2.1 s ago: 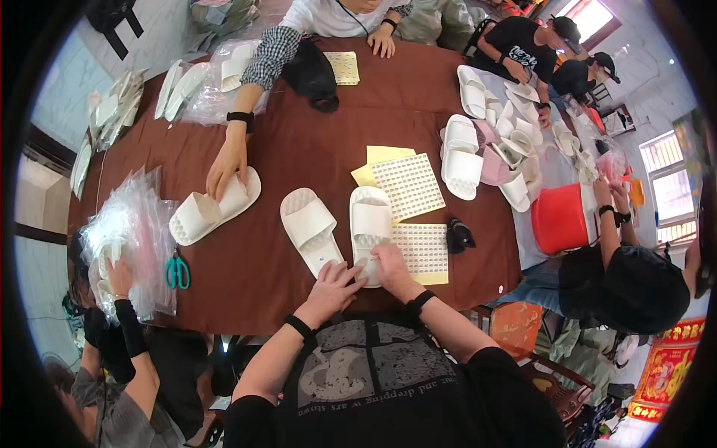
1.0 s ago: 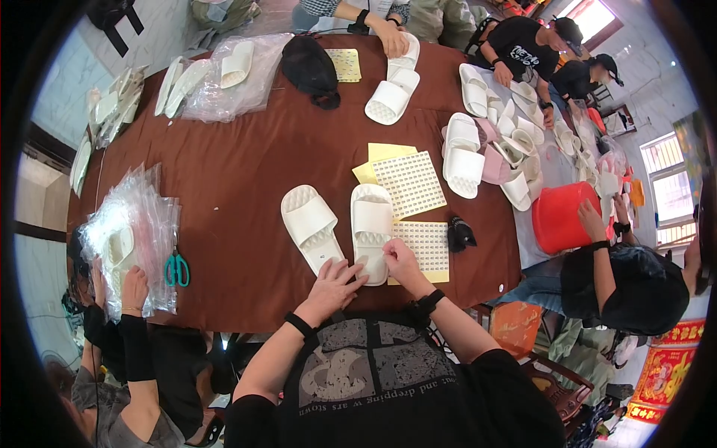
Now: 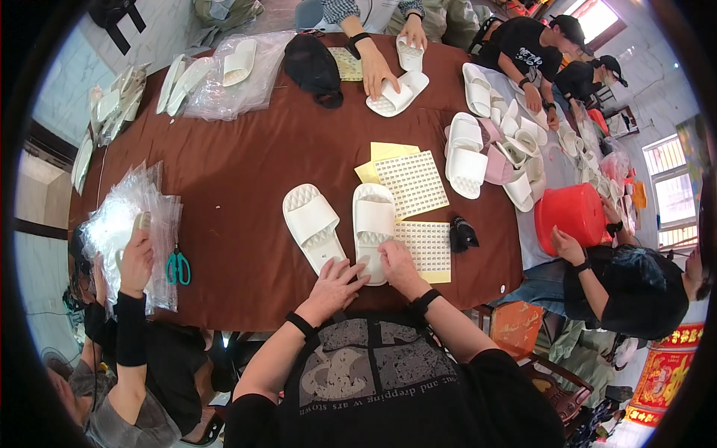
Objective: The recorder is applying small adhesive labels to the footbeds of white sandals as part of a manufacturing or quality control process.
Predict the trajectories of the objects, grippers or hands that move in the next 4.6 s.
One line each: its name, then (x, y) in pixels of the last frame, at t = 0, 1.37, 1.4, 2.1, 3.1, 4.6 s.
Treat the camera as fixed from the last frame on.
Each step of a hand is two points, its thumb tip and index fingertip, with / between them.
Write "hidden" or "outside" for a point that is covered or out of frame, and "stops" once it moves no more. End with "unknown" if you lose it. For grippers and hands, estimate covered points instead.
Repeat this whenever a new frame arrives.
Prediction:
right hand: (384, 255)/(382, 250) (386, 250)/(389, 245) (386, 249)/(389, 245) (415, 246)/(412, 243) (394, 264)/(393, 259) (373, 257)/(372, 252)

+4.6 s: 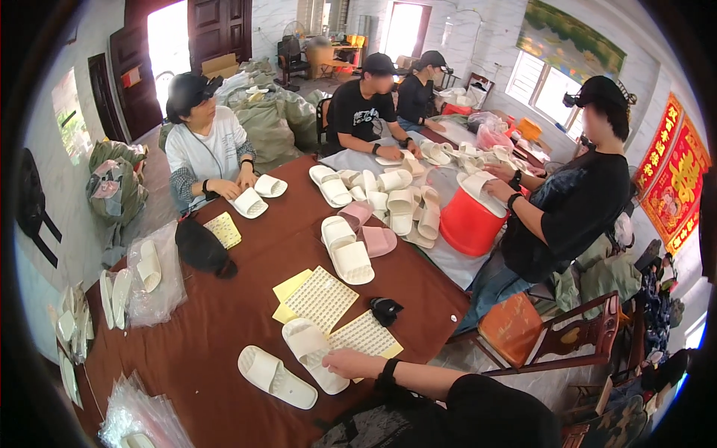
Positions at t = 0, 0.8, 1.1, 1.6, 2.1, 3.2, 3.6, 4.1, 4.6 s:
white slide sandal: (276, 376) (276, 376) (276, 376) (271, 377) (271, 383) (301, 373) (300, 367) (334, 335) (364, 273)
white slide sandal: (314, 353) (312, 357) (312, 357) (308, 357) (306, 361) (331, 342) (321, 351) (330, 323) (353, 271)
left hand: (230, 425)/(224, 402) (237, 405)/(231, 396) (270, 395)/(266, 392) (258, 388)/(259, 393) (262, 392)/(263, 392) (312, 380)/(311, 376) (322, 370)/(316, 361) (316, 386)/(309, 383) (314, 422)/(278, 424)
right hand: (331, 369)/(328, 366) (312, 351)/(298, 331) (308, 344)/(298, 326) (302, 342)/(297, 331) (305, 349)/(298, 327) (341, 336)/(329, 332) (342, 351)/(324, 345) (353, 325)/(334, 315) (366, 297)/(357, 294)

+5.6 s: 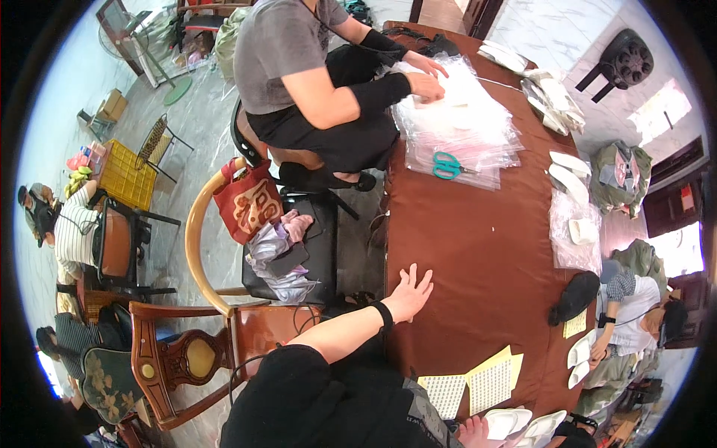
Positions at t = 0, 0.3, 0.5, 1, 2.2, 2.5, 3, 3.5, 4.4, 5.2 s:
white slide sandal: hidden hidden hidden hidden (496, 238) (496, 238) (496, 238) (495, 233) (482, 253) (443, 330)
white slide sandal: hidden hidden hidden hidden (529, 258) (529, 258) (529, 258) (533, 262) (523, 268) (502, 322)
left hand: (407, 318)/(430, 283) (409, 319)/(431, 284) (409, 318)/(431, 285) (409, 320)/(432, 285) (406, 318)/(430, 284) (405, 318)/(430, 285) (425, 297)/(428, 276) (504, 266)/(517, 250) (502, 267)/(509, 238) (472, 297)/(466, 288)
right hand: (466, 426)/(471, 418) (469, 407)/(472, 399) (461, 403)/(463, 397) (447, 396)/(449, 390) (444, 396)/(446, 389) (454, 403)/(456, 397) (451, 411)/(455, 407) (441, 411)/(443, 407) (433, 397)/(434, 394) (443, 397)/(446, 393)

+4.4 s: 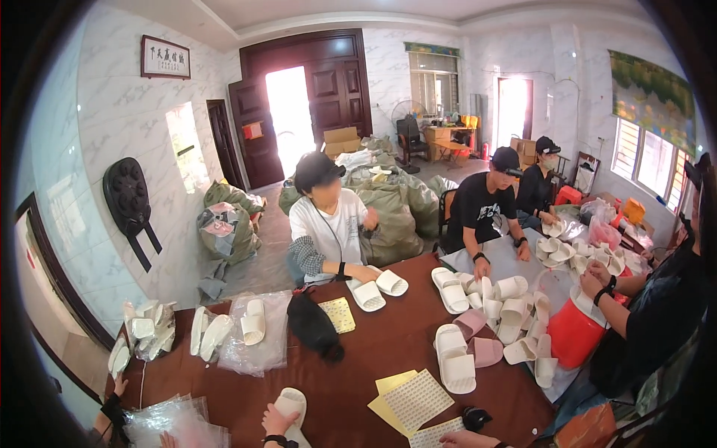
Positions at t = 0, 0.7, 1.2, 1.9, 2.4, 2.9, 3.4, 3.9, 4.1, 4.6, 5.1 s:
white slide sandal: (291, 435) outside outside outside outside outside outside outside outside outside outside
white slide sandal: (290, 408) (338, 438) (342, 437) outside stops
left hand: (299, 416)/(272, 409) (333, 444)/(327, 447) outside outside outside outside outside outside outside outside/(304, 439) outside/(356, 436)
right hand: (443, 445)/(441, 441) (436, 447)/(433, 441) (430, 439)/(424, 436) outside outside outside outside outside outside outside outside/(424, 447)

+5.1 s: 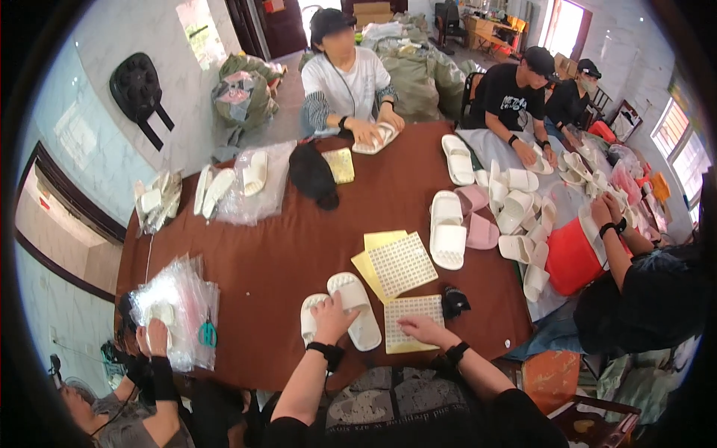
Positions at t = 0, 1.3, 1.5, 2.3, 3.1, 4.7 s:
left hand: (356, 313)/(336, 294) (342, 355)/(326, 338) (345, 353)/(332, 336) (362, 361)/(365, 344) stops
right hand: (402, 328)/(398, 320) (410, 336)/(407, 332) (404, 344)/(400, 338) (387, 337)/(380, 330) (371, 328)/(363, 322) (376, 320)/(373, 317)

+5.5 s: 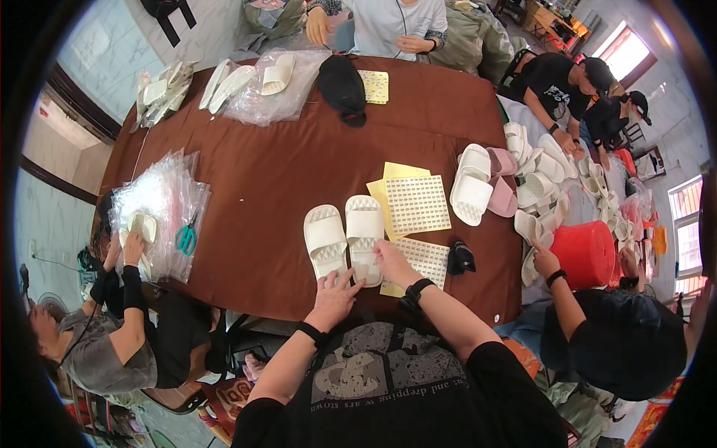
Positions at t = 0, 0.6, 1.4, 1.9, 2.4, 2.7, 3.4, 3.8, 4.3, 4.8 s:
right hand: (380, 254)/(377, 251) (376, 260)/(375, 252) (377, 260)/(374, 252) (377, 256)/(376, 250) (375, 261)/(378, 251) (377, 259)/(380, 249) (376, 258)/(381, 247) (374, 238)/(376, 234) (359, 224)/(359, 216) (363, 237)/(363, 218)

